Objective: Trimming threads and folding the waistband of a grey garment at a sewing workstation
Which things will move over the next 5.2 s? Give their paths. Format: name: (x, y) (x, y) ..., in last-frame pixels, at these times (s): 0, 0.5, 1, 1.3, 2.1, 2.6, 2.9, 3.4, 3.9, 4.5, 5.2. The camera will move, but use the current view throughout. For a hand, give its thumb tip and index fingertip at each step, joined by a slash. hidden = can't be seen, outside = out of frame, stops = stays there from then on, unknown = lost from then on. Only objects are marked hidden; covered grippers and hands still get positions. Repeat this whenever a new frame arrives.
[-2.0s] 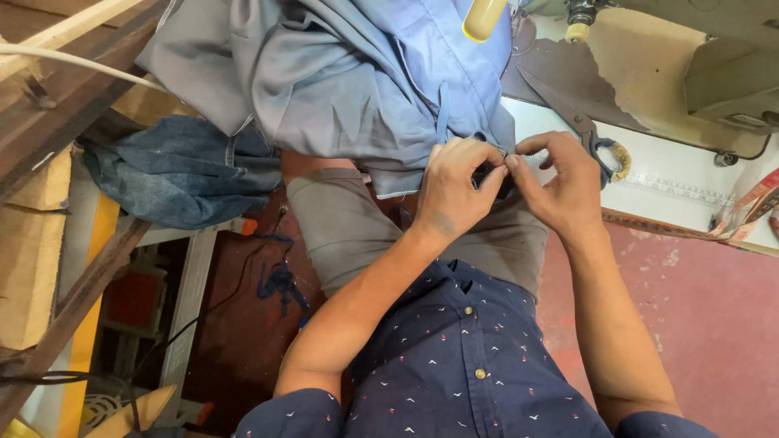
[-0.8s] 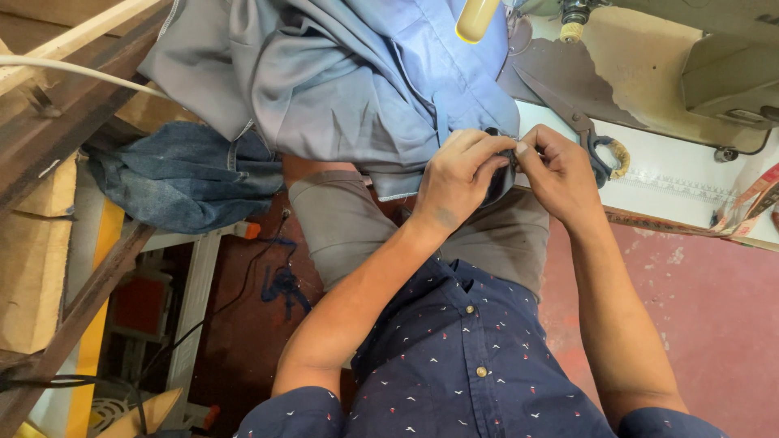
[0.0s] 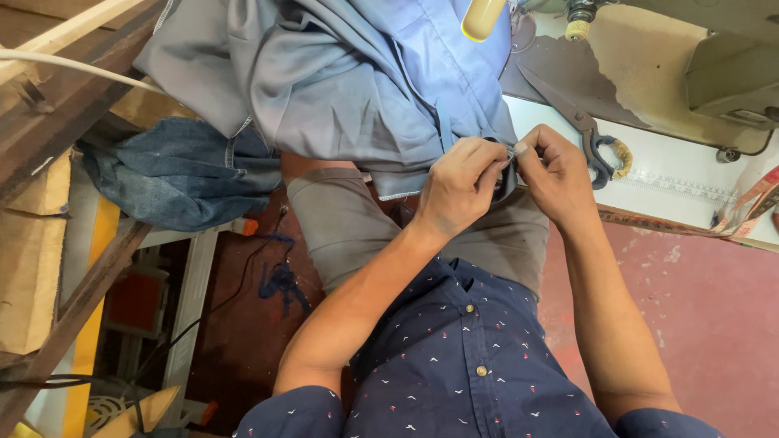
large tailor's scissors: (583, 124) (583, 124) (583, 124) (583, 124) (568, 197) (552, 210) (549, 210) (548, 209) (591, 190) (622, 125) (622, 125)
left hand: (499, 155)/(509, 161) (496, 153)/(485, 168) (499, 155)/(494, 161) (513, 144)/(510, 151) (520, 141)/(516, 157) (522, 149)/(523, 155) (518, 153)/(521, 158) (514, 158)/(516, 166) (514, 153)/(503, 166) (511, 158)/(513, 161) (535, 161)/(515, 157)
right hand: (527, 145)/(521, 161) (517, 145)/(514, 160) (514, 147)/(512, 159) (535, 131)/(532, 131) (558, 183)/(570, 198) (542, 194)/(546, 199) (541, 191)/(543, 203) (539, 190)/(540, 201) (575, 182)/(588, 197) (524, 160)/(533, 134) (525, 144)/(519, 150)

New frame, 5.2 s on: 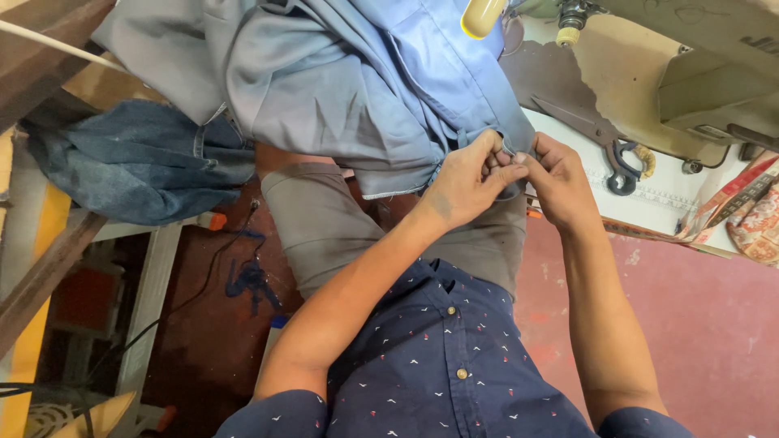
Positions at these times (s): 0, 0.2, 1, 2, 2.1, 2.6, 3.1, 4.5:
grey garment: (360, 80) (360, 82) (346, 51) (356, 63) (355, 69) (346, 66) (349, 63) (340, 71)
left hand: (523, 166)/(503, 161) (509, 160)/(494, 160) (495, 134)/(475, 157) (488, 160)/(471, 179) (474, 156)/(465, 180) (455, 140)/(451, 163) (474, 137)/(453, 164) (383, 133)/(390, 168)
right hand: (512, 149)/(506, 155) (510, 158)/(505, 157) (495, 137)/(491, 149) (499, 171)/(489, 196) (512, 174)/(498, 216) (477, 159)/(470, 166) (486, 156)/(491, 163) (441, 186)/(451, 180)

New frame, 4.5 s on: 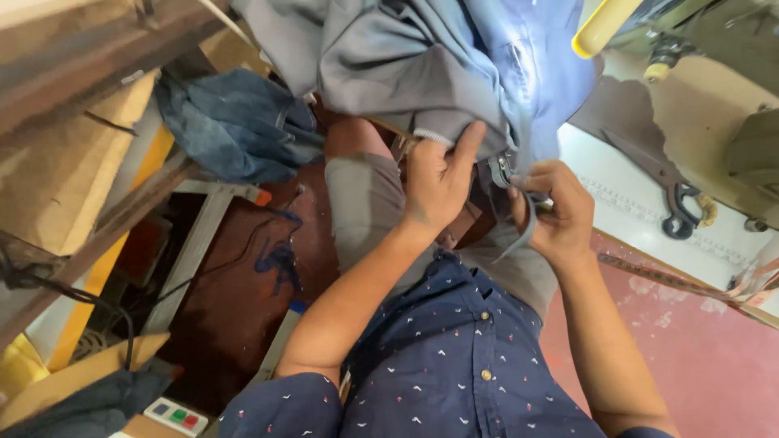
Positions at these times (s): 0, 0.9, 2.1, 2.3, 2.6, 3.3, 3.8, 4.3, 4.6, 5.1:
grey garment: (444, 67) (438, 65) (437, 76) (435, 74) (440, 77) (435, 77) (441, 63) (445, 58) (448, 53) (440, 50)
left hand: (476, 124)/(468, 161) (470, 179)/(438, 159) (469, 153)/(475, 175) (486, 156)/(488, 170) (487, 161)/(490, 169) (483, 156)/(477, 181) (498, 159)/(478, 177) (512, 145)/(502, 150) (518, 135)/(488, 149) (519, 135)/(502, 146)
right hand: (508, 188)/(517, 185) (512, 157)/(513, 167) (491, 128)/(492, 135) (501, 123)/(502, 136) (493, 123)/(496, 131) (528, 149)/(511, 161) (505, 170)/(525, 152) (520, 113)/(525, 128) (583, 117)/(600, 103) (636, 157)/(650, 150)

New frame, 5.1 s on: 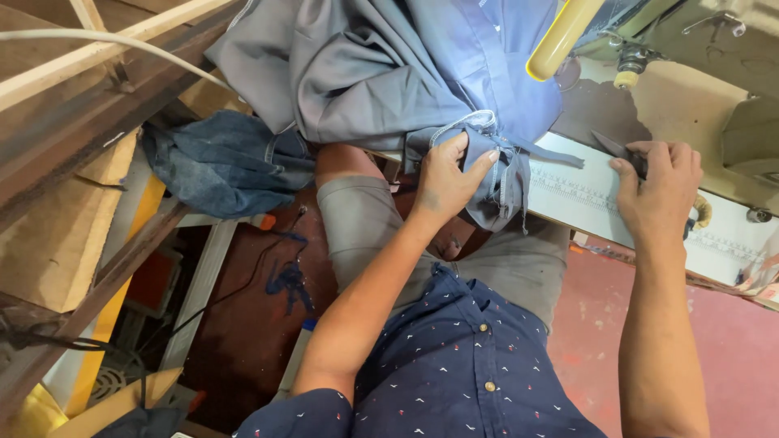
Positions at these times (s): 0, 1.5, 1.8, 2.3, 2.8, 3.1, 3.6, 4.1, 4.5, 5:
large tailor's scissors: (643, 164) (535, 168) (524, 167) (539, 172) (531, 158) (538, 148) (537, 175) (535, 173) (532, 171) (522, 175)
left hand: (493, 153)/(478, 166) (492, 158)/(494, 143) (488, 159)/(493, 143) (485, 161)/(490, 155) (483, 155)/(459, 177) (489, 150)/(474, 166) (493, 148)/(483, 161) (498, 154)/(484, 169) (496, 159)/(491, 162) (496, 163)/(493, 162)
right hand: (620, 158)/(634, 150) (512, 161)/(519, 165) (503, 162)/(514, 164) (515, 168)/(526, 163) (509, 153)/(514, 153) (510, 143)/(521, 138) (525, 169)/(529, 178) (516, 160)/(523, 169) (508, 158)/(516, 169) (500, 162)/(511, 174)

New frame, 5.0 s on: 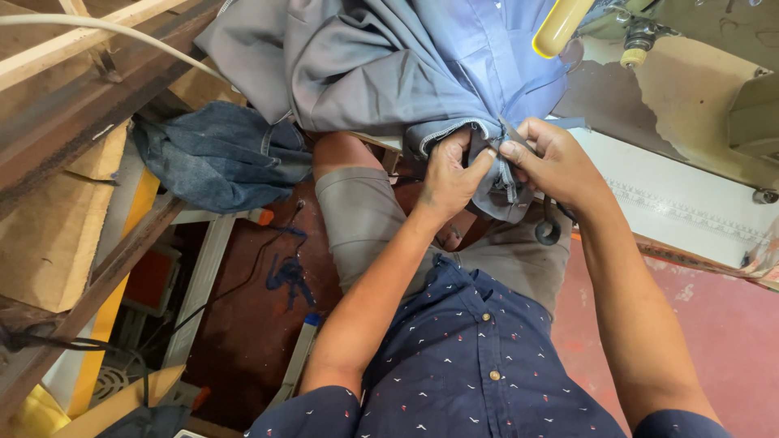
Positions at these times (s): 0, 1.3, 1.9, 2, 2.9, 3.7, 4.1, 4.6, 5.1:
grey garment: (399, 73) (396, 78) (396, 75) (395, 76) (397, 75) (401, 66) (403, 56) (403, 69) (403, 68)
large tailor's scissors: (527, 158) (540, 127) (543, 158) (542, 158) (539, 153) (536, 138) (538, 107) (562, 139) (557, 150)
left hand: (499, 147)/(496, 146) (507, 133)/(505, 128) (504, 136)/(503, 131) (504, 137)/(502, 131) (502, 141)/(494, 131) (487, 137)/(480, 141) (504, 129)/(484, 135) (521, 127)/(522, 125) (518, 130)/(502, 140)
right hand: (504, 147)/(514, 158) (513, 127)/(529, 123) (524, 150)/(535, 151) (523, 152)/(534, 153) (513, 142)/(523, 147) (515, 141)/(514, 128) (513, 113)/(528, 107) (551, 132)/(554, 130) (533, 138)/(545, 146)

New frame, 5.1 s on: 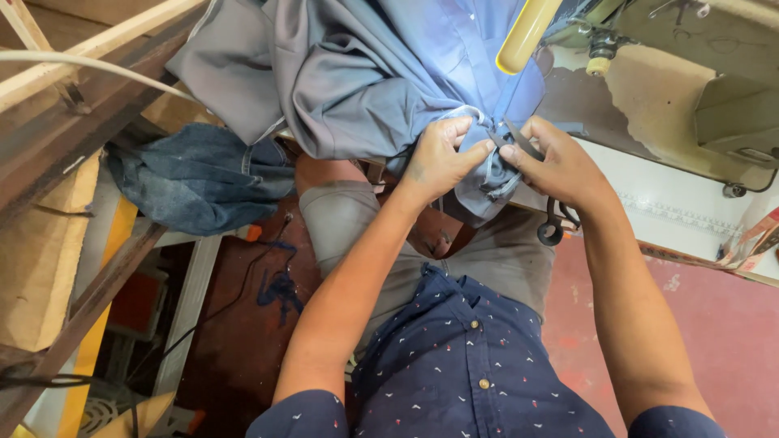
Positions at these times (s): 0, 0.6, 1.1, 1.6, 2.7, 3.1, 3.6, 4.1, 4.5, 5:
large tailor's scissors: (533, 158) (529, 161) (531, 160) (537, 145) (536, 126) (527, 156) (521, 154) (513, 152) (554, 173) (598, 129)
left hand: (494, 142)/(479, 153) (490, 145)/(463, 155) (491, 139)/(476, 153) (489, 142)/(470, 155) (482, 140)/(453, 154) (484, 143)/(464, 155) (486, 142)/(471, 154) (484, 146)/(481, 150) (480, 142)/(461, 156) (477, 142)/(449, 154)
right hand: (509, 148)/(522, 154) (500, 147)/(512, 156) (502, 148)/(513, 157) (506, 148)/(517, 117) (536, 117)/(539, 115) (512, 145)/(518, 148) (496, 143)/(505, 152) (494, 138)/(502, 145) (523, 149)/(537, 152) (574, 119)/(592, 112)

